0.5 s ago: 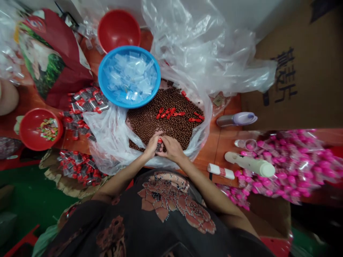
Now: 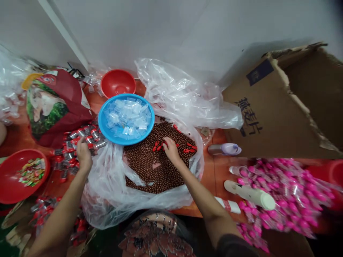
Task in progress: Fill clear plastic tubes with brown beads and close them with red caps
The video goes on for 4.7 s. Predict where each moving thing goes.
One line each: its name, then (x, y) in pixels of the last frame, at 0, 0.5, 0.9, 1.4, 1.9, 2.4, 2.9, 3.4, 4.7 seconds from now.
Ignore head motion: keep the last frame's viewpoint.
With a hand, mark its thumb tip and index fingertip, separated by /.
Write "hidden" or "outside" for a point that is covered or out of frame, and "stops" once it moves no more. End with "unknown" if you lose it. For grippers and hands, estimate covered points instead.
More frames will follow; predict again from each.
clear plastic tube: hidden (167, 123) (173, 173) (171, 160) (172, 159) (176, 160) (179, 165) (180, 169) (186, 181)
red cap: hidden hidden hidden hidden hidden (190, 151) (189, 151) (187, 166) (187, 176)
left hand: (87, 142)/(86, 137) (94, 132)/(96, 137) (89, 132)/(87, 128) (164, 165)/(165, 162) (174, 157)/(171, 154) (178, 160)/(175, 153) (180, 168)/(176, 159) (183, 174)/(182, 164) (185, 169)/(188, 171)
right hand: (165, 143)/(163, 137) (171, 125)/(169, 122) (173, 171)/(172, 166) (172, 159)/(171, 157) (175, 166)/(175, 159) (191, 173)/(187, 168) (191, 155)/(187, 148) (189, 169)/(186, 162) (188, 183)/(187, 170)

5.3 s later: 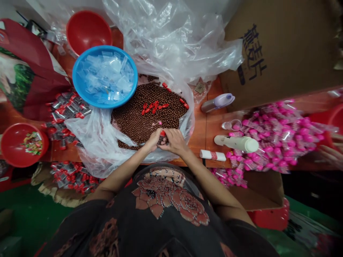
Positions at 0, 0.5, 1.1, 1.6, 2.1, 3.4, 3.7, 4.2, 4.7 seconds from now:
clear plastic tube: (163, 139) (143, 139) (62, 107) hidden hidden hidden hidden hidden hidden
red cap: (163, 133) (143, 133) hidden hidden hidden hidden hidden hidden hidden
clear plastic tube: hidden hidden hidden hidden hidden hidden (147, 132) (163, 133) (169, 131)
red cap: hidden hidden hidden (161, 95) (168, 125) (177, 130) (179, 135) (181, 135) (185, 134)
left hand: (164, 127)/(166, 134) (142, 127)/(147, 130) (70, 106)/(76, 109) (109, 87)/(112, 82) (121, 88)/(122, 80) unknown
right hand: (160, 144)/(162, 131) (141, 143)/(141, 131) (160, 95)/(158, 90) (161, 100)/(160, 97) (167, 127)/(175, 119) (175, 127)/(176, 124) (178, 129)/(178, 126) (180, 133)/(179, 129) (185, 133)/(184, 129)

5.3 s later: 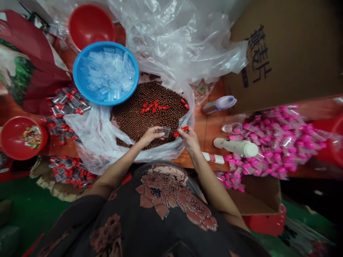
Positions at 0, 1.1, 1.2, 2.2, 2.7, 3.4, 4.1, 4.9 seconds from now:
clear plastic tube: (166, 132) (161, 133) (161, 133) (164, 134) (164, 139) (163, 140) (161, 139) (160, 136)
red cap: (182, 131) (165, 129) (165, 129) (168, 133) (167, 137) (165, 138) (161, 135) (161, 133)
left hand: (165, 135)/(166, 130) (160, 135)/(163, 129) (161, 136)/(163, 129) (164, 136)/(166, 131) (166, 140)/(169, 134) (164, 141)/(168, 132) (162, 136)/(163, 131) (163, 137)/(163, 126)
right hand: (179, 130)/(183, 128) (168, 134)/(165, 128) (168, 134)/(164, 128) (172, 138)/(167, 133) (171, 141)/(168, 137) (170, 142)/(166, 138) (166, 140)/(163, 134) (164, 135)/(161, 133)

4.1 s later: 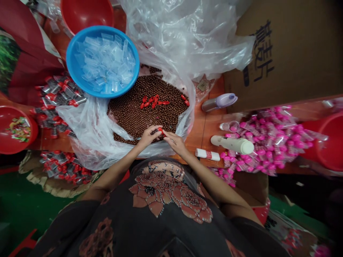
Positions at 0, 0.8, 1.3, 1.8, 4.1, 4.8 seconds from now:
red cap: (161, 130) (161, 128) (168, 127) (166, 133) hidden hidden
clear plastic tube: hidden hidden hidden hidden (145, 128) (166, 126)
left hand: (162, 132)/(163, 126) (163, 132)/(163, 122) (167, 130)/(167, 125) (166, 126)/(169, 139) (147, 129)/(148, 123) (168, 129)/(169, 125)
right hand: (166, 136)/(163, 130) (164, 130)/(161, 128) (174, 130)/(173, 124) (159, 144)/(164, 128) unknown

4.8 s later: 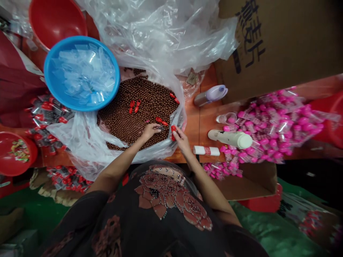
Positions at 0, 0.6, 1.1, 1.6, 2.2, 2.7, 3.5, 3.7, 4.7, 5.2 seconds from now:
clear plastic tube: (158, 128) (159, 130) (156, 129) (159, 131) (160, 133) (156, 135) (156, 136) (157, 138) (158, 140) (153, 145)
red cap: (174, 131) (167, 127) (161, 127) (169, 124) (170, 125) (158, 130) (158, 131) (158, 134) (161, 136) (154, 139)
left hand: (161, 131)/(162, 127) (158, 134)/(158, 128) (158, 132)/(160, 126) (158, 133)/(161, 126) (159, 136)/(162, 129) (155, 137)/(157, 129) (154, 138)/(156, 129) (155, 139)/(157, 131) (159, 143)/(159, 135) (148, 134)/(154, 135)
right hand: (174, 131)/(173, 125) (167, 130)/(166, 123) (163, 131)/(161, 124) (171, 125)/(169, 117) (170, 127)/(169, 118) (160, 135)/(156, 127) (161, 136)/(156, 128) (162, 138)/(157, 130) (155, 146)/(161, 125) (150, 150)/(152, 132)

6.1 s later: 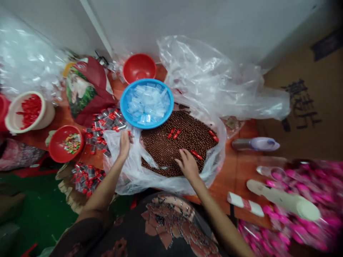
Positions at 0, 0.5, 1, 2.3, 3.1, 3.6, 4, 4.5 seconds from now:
clear plastic tube: hidden hidden (150, 114) (203, 157) (203, 160) (204, 165) (203, 169) (199, 171)
red cap: (197, 155) (189, 155) (195, 163) (217, 171) (216, 158) (209, 159) (202, 159) (199, 164)
left hand: (126, 131)/(131, 132) (139, 111)/(141, 108) (154, 114)/(154, 112) (204, 158)/(200, 156) (202, 163)/(203, 156) (204, 168)/(207, 162) (206, 169)/(202, 162) (195, 154)/(208, 167)
right hand: (177, 159)/(178, 149) (190, 156)/(190, 153) (196, 161)/(197, 157) (216, 174)/(214, 169) (216, 162)/(212, 155) (213, 166)/(210, 160) (197, 172)/(204, 157) (194, 174)/(200, 162)

